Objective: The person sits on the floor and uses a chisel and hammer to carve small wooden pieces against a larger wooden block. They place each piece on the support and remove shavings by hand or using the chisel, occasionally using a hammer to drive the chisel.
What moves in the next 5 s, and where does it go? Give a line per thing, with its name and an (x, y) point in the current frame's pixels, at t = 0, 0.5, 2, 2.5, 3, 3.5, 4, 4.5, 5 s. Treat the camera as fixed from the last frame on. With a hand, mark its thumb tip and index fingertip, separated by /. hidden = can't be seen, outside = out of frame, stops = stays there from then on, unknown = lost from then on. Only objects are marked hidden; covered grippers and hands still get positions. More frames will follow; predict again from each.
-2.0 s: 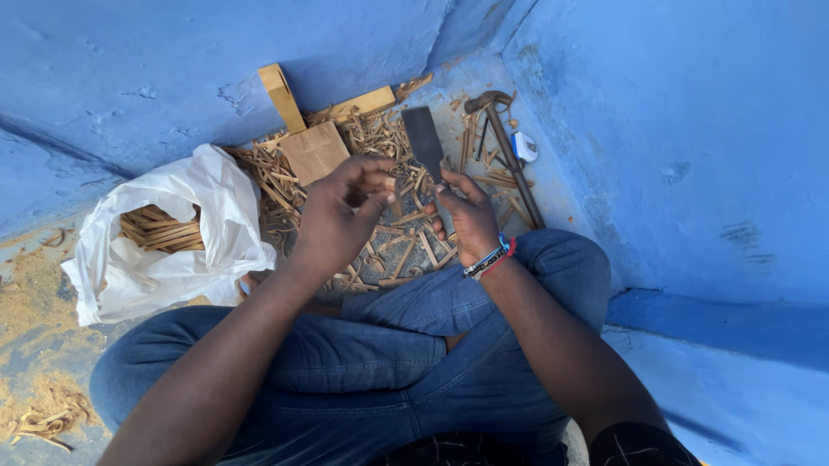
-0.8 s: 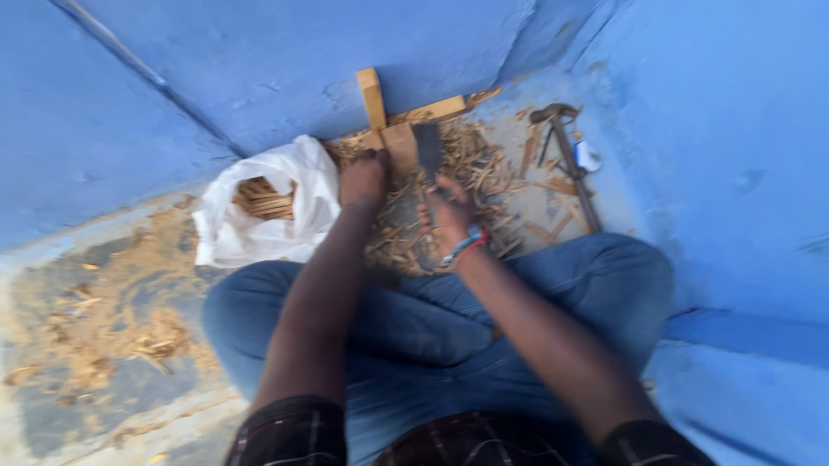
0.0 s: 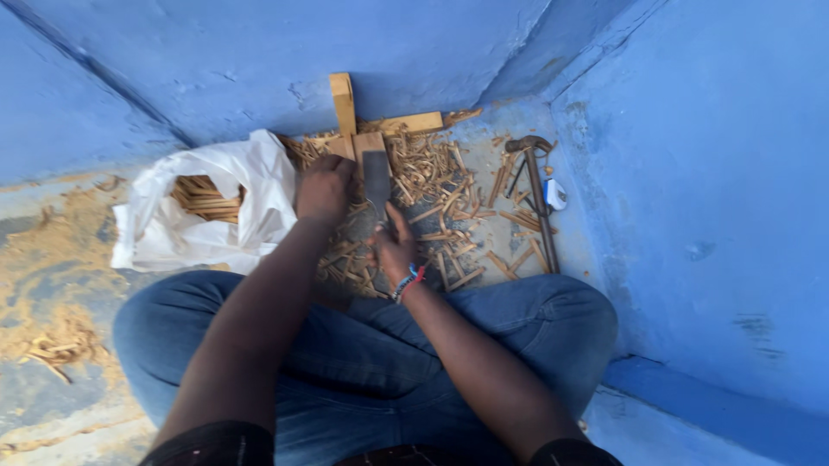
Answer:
wide flat metal chisel: (378, 192) (379, 214) (358, 175) (365, 177) (388, 210) (385, 203) (360, 168) (371, 174) (375, 202)
left hand: (355, 181)/(352, 169) (358, 201)/(355, 150) (367, 208)/(365, 176) (358, 187)/(359, 154) (382, 205)/(372, 171) (378, 202)/(374, 171) (369, 196)/(368, 167) (366, 187)/(366, 161) (364, 195)/(362, 163)
right hand: (378, 228)/(387, 203) (379, 249)/(386, 226) (374, 230)/(378, 215) (368, 207)/(365, 191) (386, 247)/(388, 226) (381, 235)/(384, 221) (374, 219)/(376, 208) (375, 213)/(373, 202) (367, 236)/(371, 215)

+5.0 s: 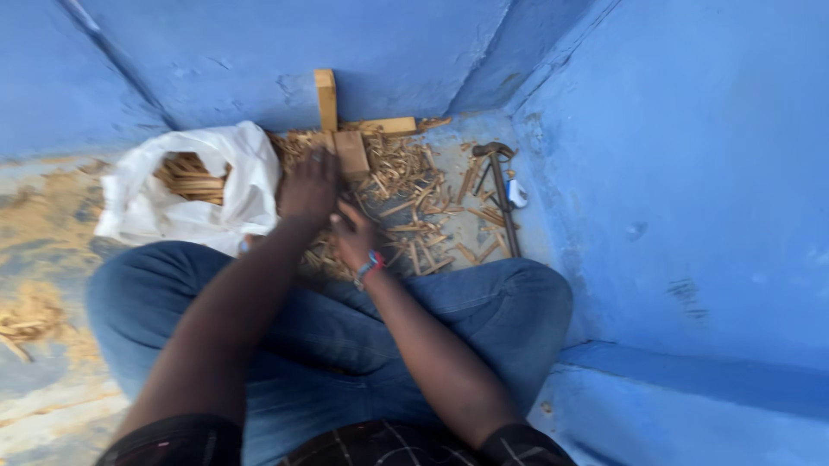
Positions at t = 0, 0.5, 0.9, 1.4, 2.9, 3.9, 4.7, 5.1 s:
wide flat metal chisel: (339, 186) (343, 189) (338, 178) (336, 169) (348, 202) (338, 170) (354, 178) (359, 184)
left hand: (329, 180)/(328, 150) (340, 191)/(334, 161) (334, 178)/(331, 149) (333, 178)/(335, 154) (342, 195)/(343, 164) (332, 175)/(311, 135) (329, 167)/(328, 158) (343, 184)/(342, 139)
right hand: (331, 218)/(336, 200) (342, 222)/(342, 211) (337, 207)/(339, 198) (336, 200)/(339, 193) (344, 229)/(347, 218) (339, 190)/(339, 182) (352, 206)/(356, 197) (352, 215)/(367, 194)

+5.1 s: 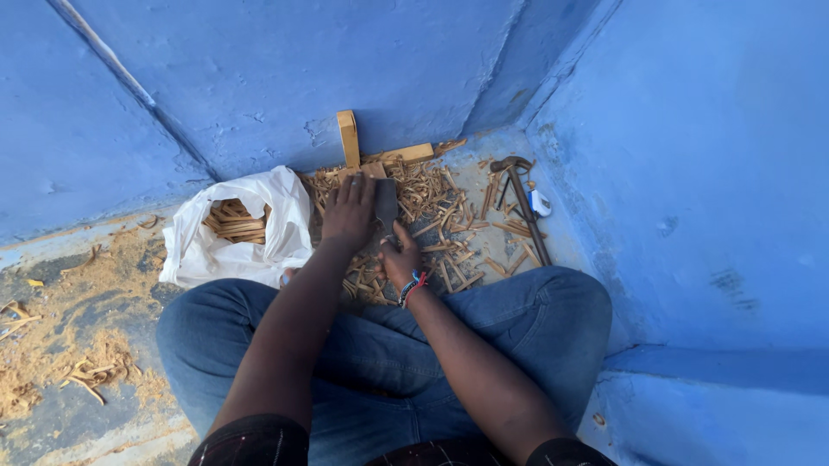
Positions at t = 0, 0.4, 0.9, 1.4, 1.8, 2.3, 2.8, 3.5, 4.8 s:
wide flat metal chisel: (386, 212) (388, 224) (366, 212) (356, 185) (378, 225) (378, 212) (411, 213) (385, 206) (378, 212)
left hand: (372, 213)/(369, 172) (383, 214)/(379, 209) (403, 227)/(396, 235) (401, 193)/(392, 202) (394, 178)/(391, 179) (379, 221)/(395, 243) (363, 196)/(358, 187) (361, 201)/(364, 188) (351, 202)/(356, 187)
right hand: (382, 242)/(394, 222) (391, 247)/(394, 231) (380, 255)/(375, 258) (373, 225)/(368, 225) (371, 228)/(369, 226) (390, 236)/(385, 223) (407, 237)/(410, 222) (385, 232)/(391, 219) (381, 237)/(385, 223)

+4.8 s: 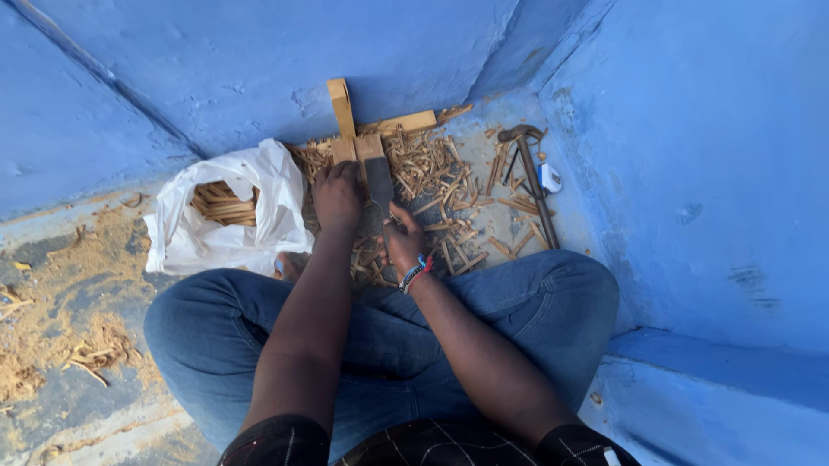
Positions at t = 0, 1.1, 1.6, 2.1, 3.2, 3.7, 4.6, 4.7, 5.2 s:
wide flat metal chisel: (382, 193) (380, 213) (371, 216) (371, 214) (366, 186) (367, 183) (371, 169) (380, 173) (397, 205)
left hand: (352, 183)/(357, 165) (377, 216)/(396, 233) (374, 222)/(391, 241) (372, 218)/(393, 236) (372, 192)/(377, 211) (370, 192)/(370, 210) (372, 177)/(379, 191) (382, 180)/(386, 192) (400, 208)/(414, 225)
right hand: (386, 222)/(390, 205) (390, 251)/(387, 227) (380, 243)/(373, 236) (381, 246)/(374, 228) (375, 217)/(375, 203) (375, 214)/(374, 200) (383, 206)/(381, 185) (390, 207)/(389, 185) (411, 241)/(406, 219)

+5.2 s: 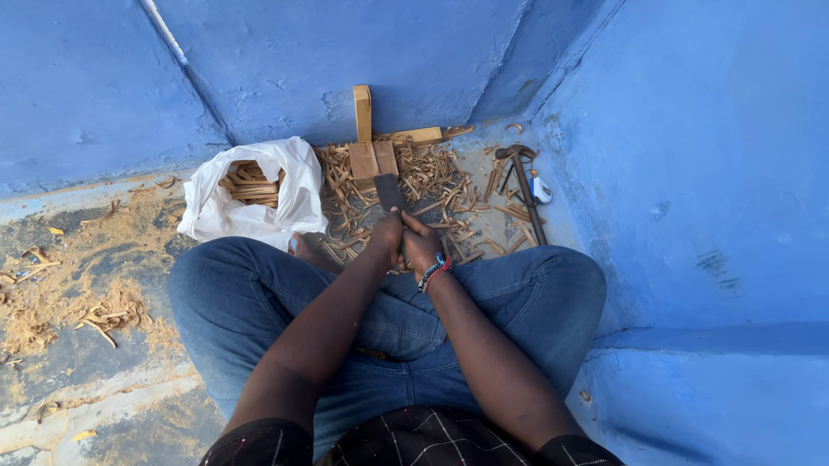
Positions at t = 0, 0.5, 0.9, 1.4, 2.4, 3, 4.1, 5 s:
wide flat metal chisel: (391, 201) (375, 202) (366, 192) (365, 175) (389, 198) (361, 183) (370, 188) (385, 198)
left hand: (393, 205)/(405, 223) (379, 206)/(390, 222) (370, 194)/(383, 209) (369, 185)/(376, 203) (392, 202)/(405, 221) (365, 188)/(380, 203) (375, 198)/(395, 207) (387, 212)/(405, 220)
right hand: (401, 229)/(398, 212) (383, 220)/(381, 208) (376, 207)/(373, 198) (377, 200)/(372, 190) (399, 225)/(397, 203) (374, 211)/(368, 192) (393, 201)/(409, 182) (398, 221)/(395, 212)

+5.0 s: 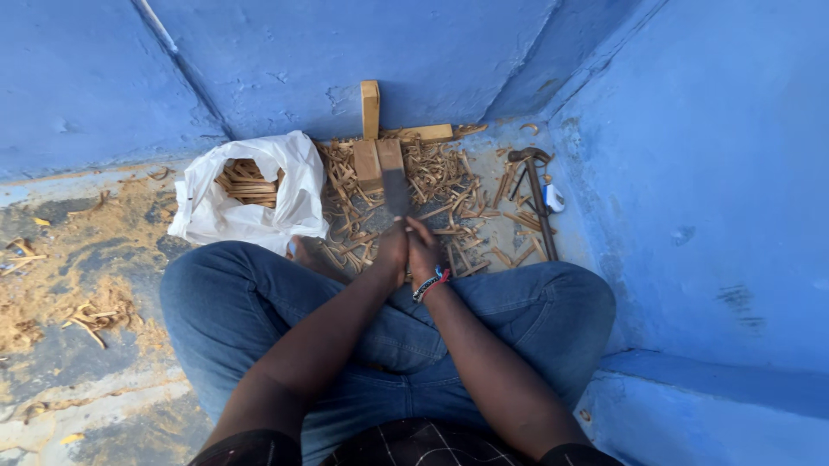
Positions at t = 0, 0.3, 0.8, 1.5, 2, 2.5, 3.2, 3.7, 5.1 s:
wide flat metal chisel: (396, 202) (399, 201) (399, 202) (389, 214) (390, 214) (386, 205) (381, 174) (402, 190) (389, 206)
left hand: (398, 217)/(416, 226) (400, 215)/(418, 226) (398, 214)/(415, 224) (391, 228)/(408, 238) (392, 227)/(414, 235) (387, 219)/(406, 227) (381, 191)/(399, 199) (409, 207)/(424, 211) (394, 221)/(408, 230)
right hand: (410, 228)/(406, 218) (411, 227)/(408, 217) (409, 228)/(405, 219) (402, 238)/(397, 228) (402, 238)/(398, 227) (400, 228)/(395, 218) (395, 201)/(389, 193) (415, 220)/(417, 195) (397, 229)/(399, 216)

